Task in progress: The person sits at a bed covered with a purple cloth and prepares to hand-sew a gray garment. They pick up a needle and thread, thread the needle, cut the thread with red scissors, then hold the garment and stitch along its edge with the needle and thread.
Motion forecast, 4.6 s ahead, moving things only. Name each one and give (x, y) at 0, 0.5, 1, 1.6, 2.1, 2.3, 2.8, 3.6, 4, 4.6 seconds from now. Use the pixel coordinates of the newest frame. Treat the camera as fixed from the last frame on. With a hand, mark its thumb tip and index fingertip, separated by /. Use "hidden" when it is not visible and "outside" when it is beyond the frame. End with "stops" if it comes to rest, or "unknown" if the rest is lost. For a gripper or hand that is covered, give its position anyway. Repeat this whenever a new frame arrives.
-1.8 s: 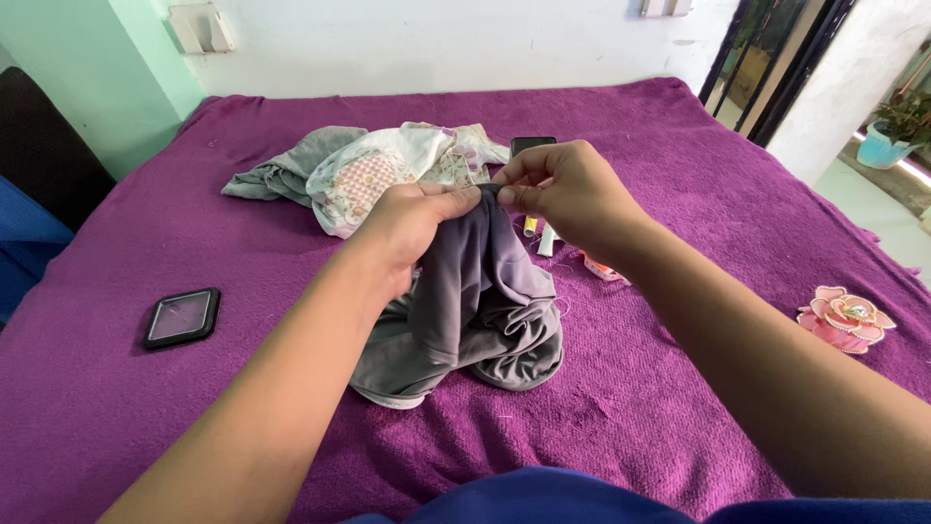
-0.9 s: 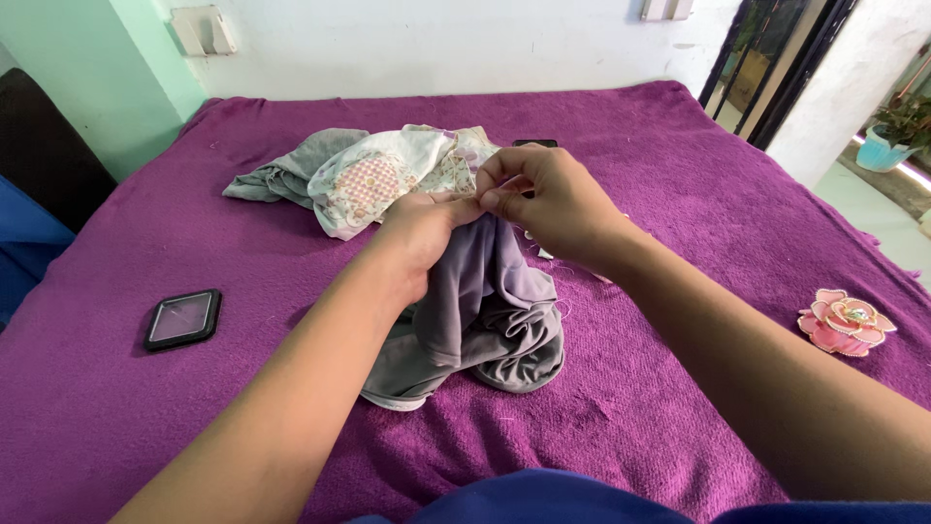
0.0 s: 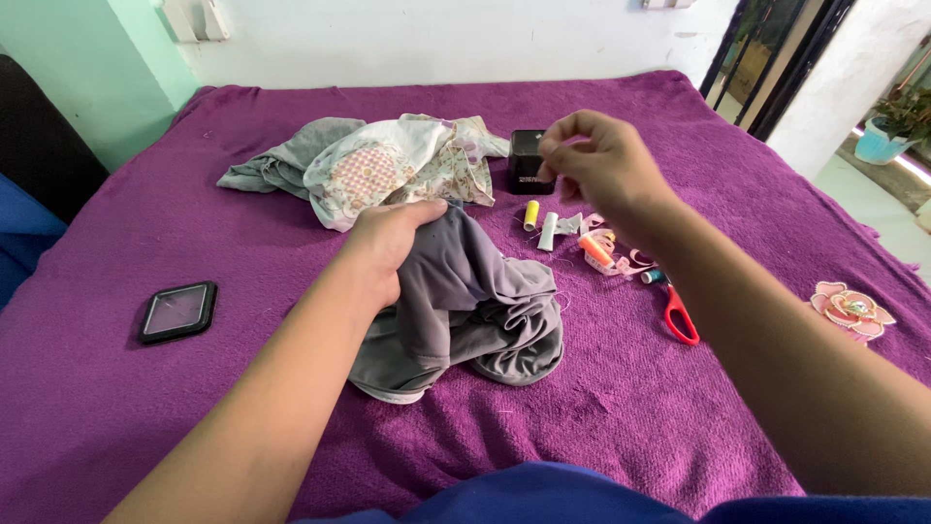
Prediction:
sewing needle with thread: (541, 143) (597, 134) (482, 187) (481, 191) (486, 174) (487, 178) (490, 186) (479, 188) (473, 160) (553, 99)
left hand: (441, 203)/(448, 212) (432, 200)/(439, 207) (452, 186)/(463, 200) (461, 183)/(469, 194) (481, 179)/(470, 176) (483, 183)/(474, 179) (478, 190)/(484, 199) (475, 189)/(483, 195) (476, 193)/(489, 199) (444, 192)/(450, 198)
right hand: (548, 147)/(546, 153) (600, 133)/(597, 147) (494, 188)/(494, 185) (492, 197)/(491, 190) (491, 185)/(499, 166) (495, 187)/(493, 174) (502, 200)/(494, 185) (489, 195)/(486, 182) (482, 161)/(484, 171) (560, 104)/(552, 115)

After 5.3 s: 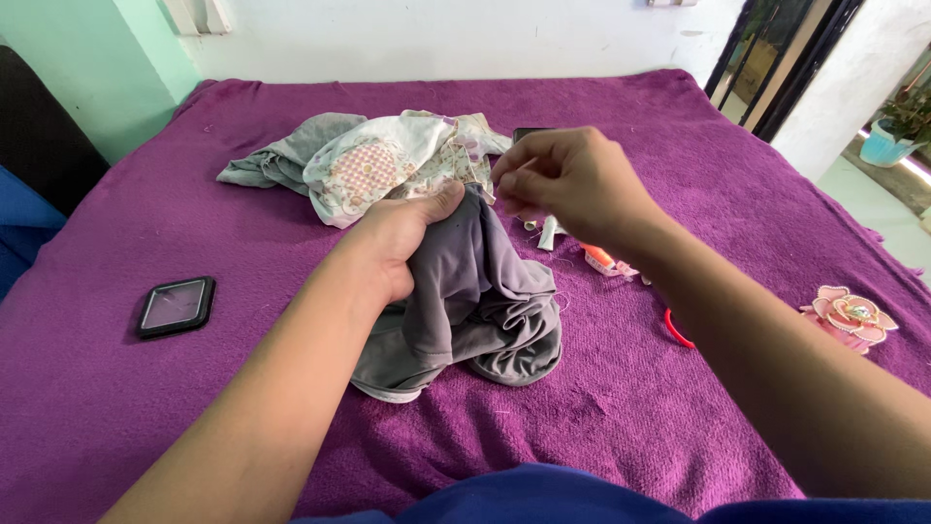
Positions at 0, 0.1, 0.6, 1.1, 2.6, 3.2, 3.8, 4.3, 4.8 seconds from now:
sewing needle with thread: (493, 185) (487, 190) (489, 192) (482, 179) (478, 173) (499, 135) (596, 64) (494, 186) (496, 197)
left hand: (458, 185)/(469, 201) (460, 183)/(471, 199) (464, 180)/(474, 192) (469, 179)/(461, 183) (470, 181)/(487, 184) (463, 196)/(468, 208) (448, 205)/(453, 215) (480, 189)/(484, 200) (489, 190)/(490, 202)
right hand: (509, 175)/(501, 179) (501, 186)/(498, 188) (501, 191)/(499, 190) (495, 186)/(499, 182) (489, 174)/(479, 168) (510, 141)/(508, 144) (605, 73)/(599, 83) (514, 183)/(513, 195) (507, 207)/(504, 211)

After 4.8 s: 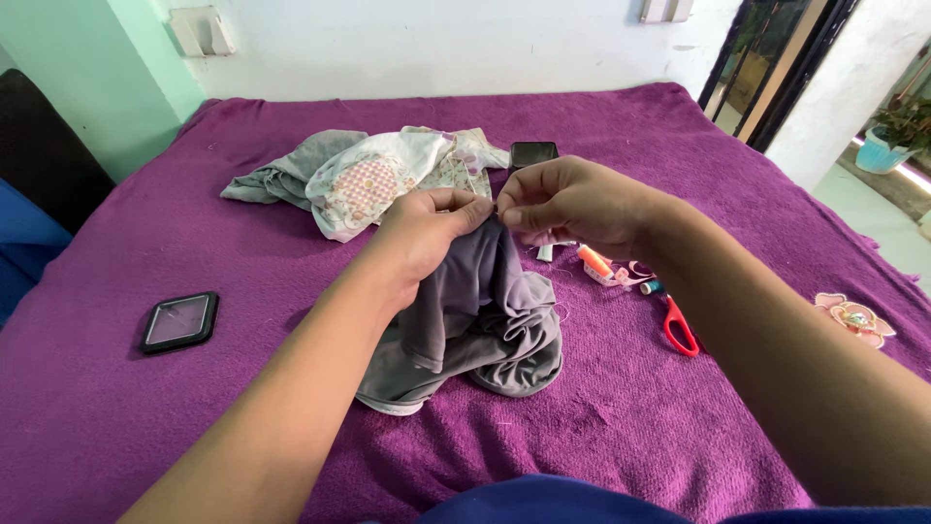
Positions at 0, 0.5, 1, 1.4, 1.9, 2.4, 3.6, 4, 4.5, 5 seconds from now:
sewing needle with thread: (496, 208) (505, 210) (503, 213) (506, 214) (501, 207) (501, 210) (503, 205) (493, 192) (510, 151) (581, 106)
left hand: (489, 201)/(490, 213) (492, 223)/(497, 220) (481, 217)/(489, 223) (482, 217)/(486, 229) (492, 212)/(496, 223) (495, 215)/(494, 227) (489, 213)/(495, 220) (489, 208)/(496, 218) (475, 206)/(480, 215) (451, 208)/(462, 212)
right hand: (507, 218)/(504, 222) (514, 215)/(516, 217) (514, 215)/(515, 215) (519, 219)/(518, 219) (514, 217)/(518, 215) (511, 219)/(502, 202) (506, 213)/(501, 208) (502, 198)/(494, 185) (516, 152)/(518, 159) (584, 115)/(581, 124)

